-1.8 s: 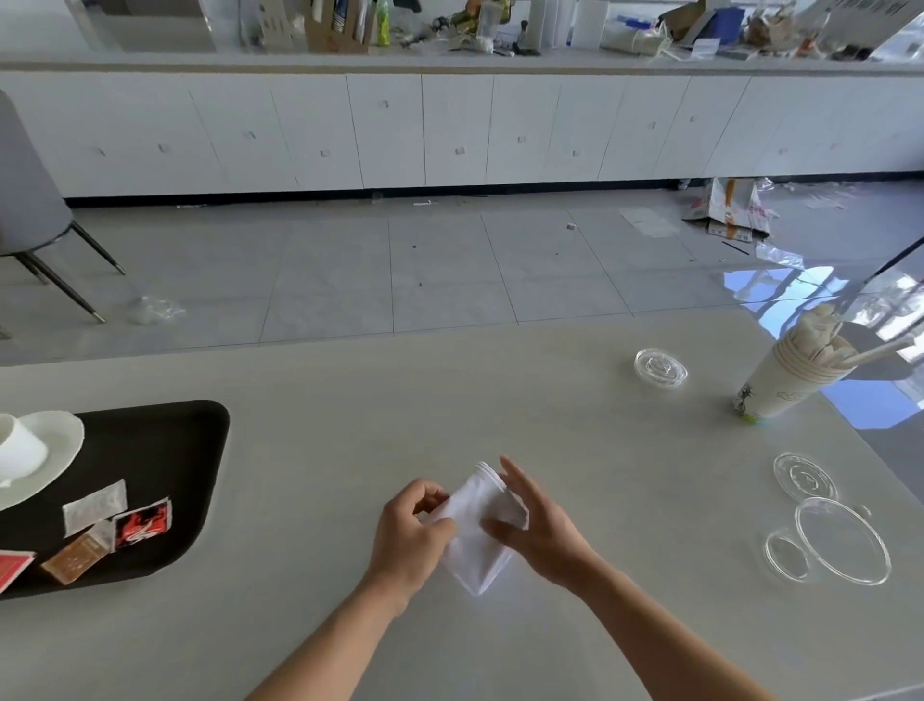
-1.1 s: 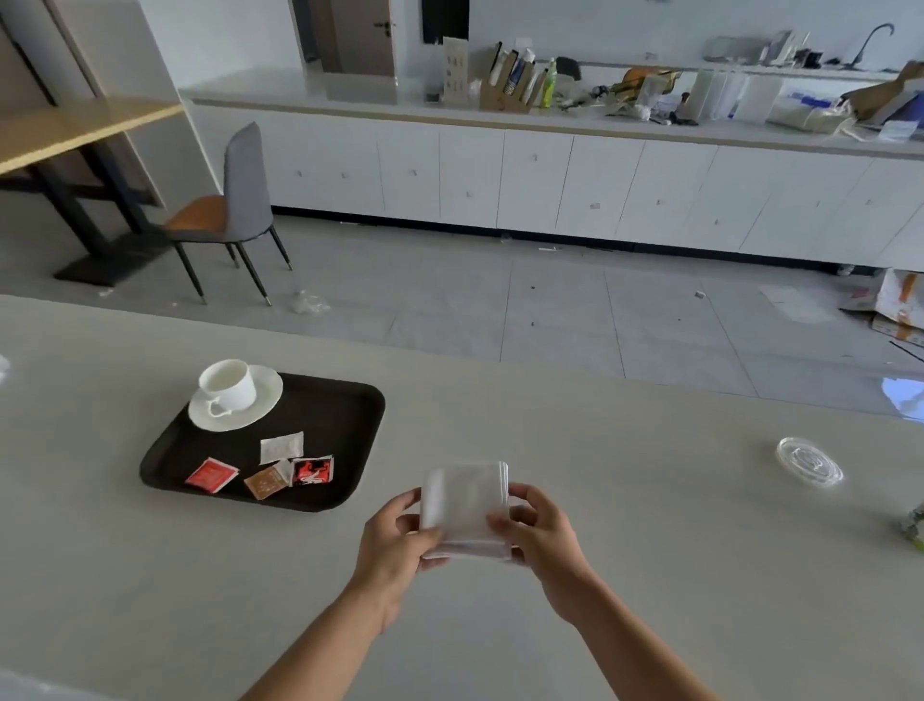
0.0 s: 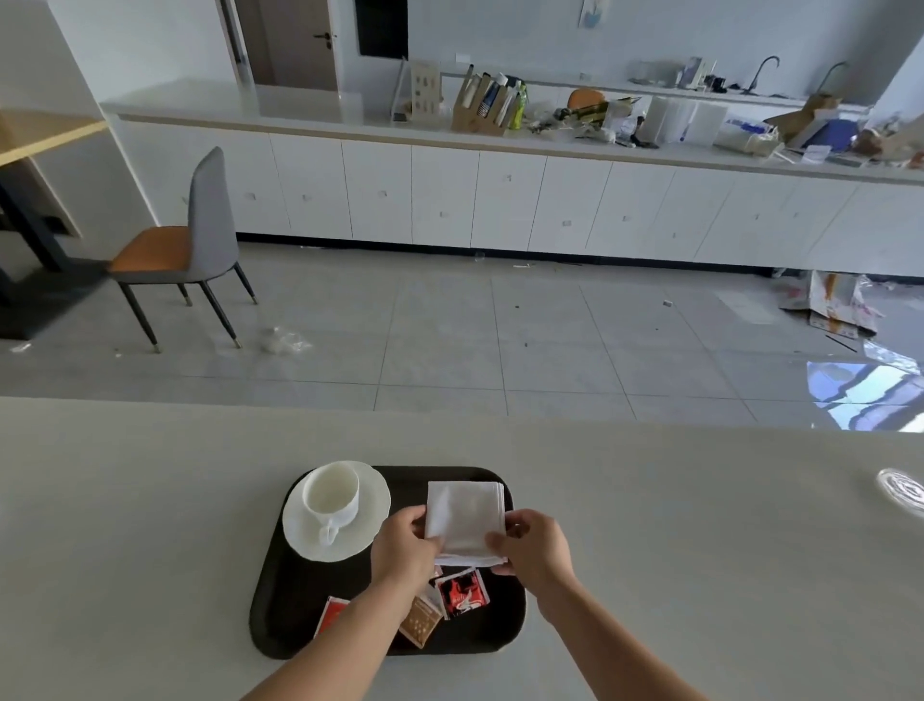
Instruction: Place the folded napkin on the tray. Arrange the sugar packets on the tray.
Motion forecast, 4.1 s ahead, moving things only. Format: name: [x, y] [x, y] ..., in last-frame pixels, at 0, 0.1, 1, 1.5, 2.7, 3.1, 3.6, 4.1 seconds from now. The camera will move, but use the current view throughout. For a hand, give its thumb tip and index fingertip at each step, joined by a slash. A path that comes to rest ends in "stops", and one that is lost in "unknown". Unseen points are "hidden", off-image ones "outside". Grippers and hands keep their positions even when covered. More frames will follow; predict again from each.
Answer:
white folded napkin: [466, 522] [463, 514] [453, 503] stops
red sugar packet: [332, 614] [332, 614] [332, 614] hidden hidden [361, 621] [355, 617] [350, 614]
left hand: [441, 539]/[428, 505] [440, 532]/[430, 504] [422, 517]/[427, 495] [457, 527]/[445, 477] [407, 582]/[416, 560] [362, 636]/[355, 598] [361, 631]/[348, 583] [341, 593]/[331, 610]
right hand: [491, 543]/[496, 530] [489, 534]/[493, 521] [475, 517]/[481, 480] [462, 521]/[469, 469] [483, 549]/[479, 538] [449, 622]/[431, 580] [472, 613]/[458, 575] [456, 610]/[473, 568]

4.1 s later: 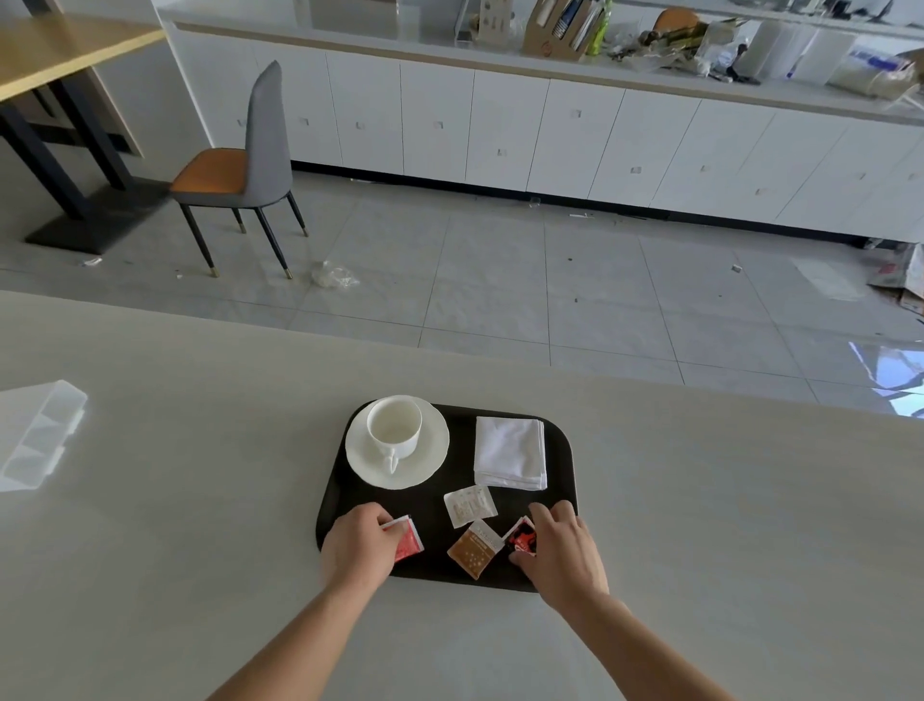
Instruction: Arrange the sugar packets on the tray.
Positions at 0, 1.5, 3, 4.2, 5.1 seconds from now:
red and black packet: [523, 536] [413, 523] [412, 529] [411, 532] [421, 533]
red sugar packet: [406, 538] [384, 527] hidden hidden hidden
brown sugar packet: [475, 549] hidden [475, 547] [461, 508] [496, 547]
white sugar packet: [469, 504] [469, 504] [469, 504] hidden [483, 524]
left hand: [401, 517]/[392, 532] [366, 527]/[374, 522] [431, 549]/[403, 504] [414, 530]/[393, 497] [412, 533]/[406, 499]
right hand: [510, 548]/[528, 511] [419, 518]/[432, 506] [489, 542]/[489, 544] [469, 511]/[483, 491] [520, 542]/[487, 498]

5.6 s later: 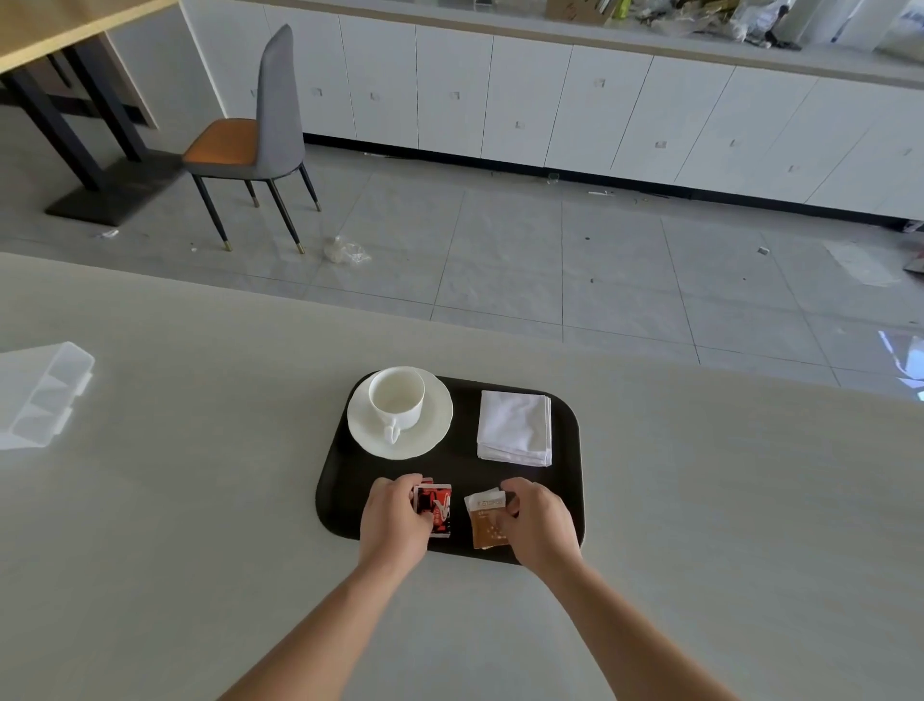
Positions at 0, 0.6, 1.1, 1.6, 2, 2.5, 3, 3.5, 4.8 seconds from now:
red and black packet: [435, 510] [436, 508] [428, 505] [441, 514] [444, 514] [455, 514] [475, 519] [472, 515] [459, 517]
brown sugar packet: [489, 522] [488, 521] [486, 521] [490, 523] [489, 522] [491, 525] [515, 524] [512, 525] hidden
left hand: [426, 507]/[416, 470] [441, 506]/[422, 473] [428, 508]/[412, 481] [442, 514]/[428, 478] [438, 503]/[409, 473] [453, 519]/[446, 497] [468, 517]/[460, 487] [456, 512]/[444, 477] [429, 516]/[428, 482]
right hand: [501, 509]/[505, 479] [501, 515]/[505, 488] [499, 515]/[505, 479] [503, 518]/[504, 492] [501, 520]/[507, 479] [503, 511]/[509, 482] [527, 503]/[521, 497] [524, 506]/[515, 488] [473, 501]/[471, 473]

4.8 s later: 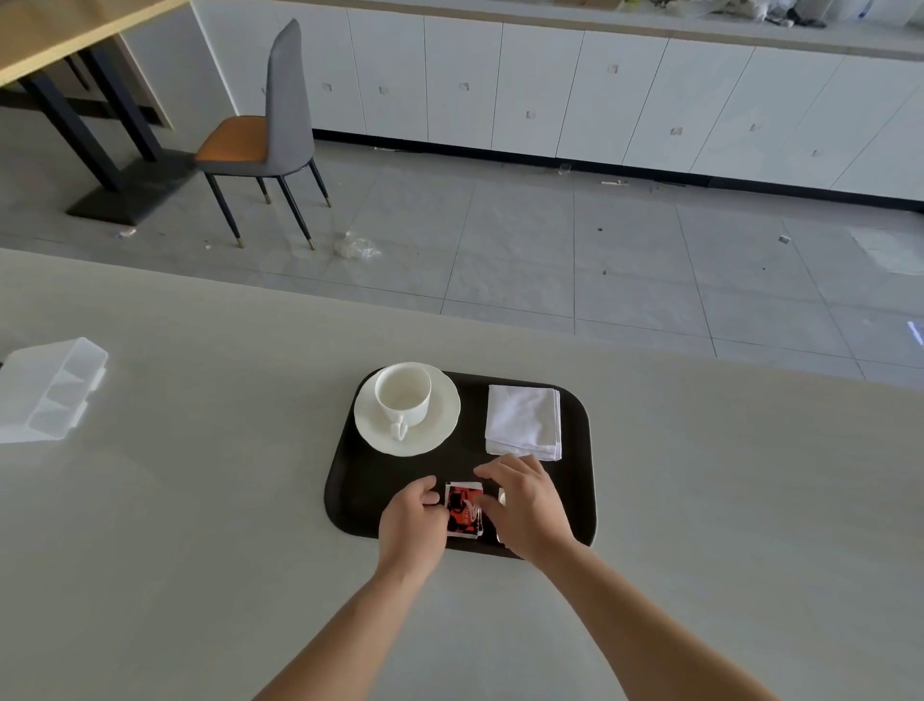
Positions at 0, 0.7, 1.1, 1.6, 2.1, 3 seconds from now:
left hand: [433, 509]/[432, 475] [449, 514]/[446, 479] [452, 512]/[448, 480] [455, 511]/[454, 480] [480, 494]/[476, 468] [468, 502]/[460, 469]
right hand: [477, 494]/[476, 466] [531, 477]/[518, 462] [532, 504]/[542, 493] [523, 505]/[529, 492] [522, 491]/[517, 483] [537, 508]/[531, 512]

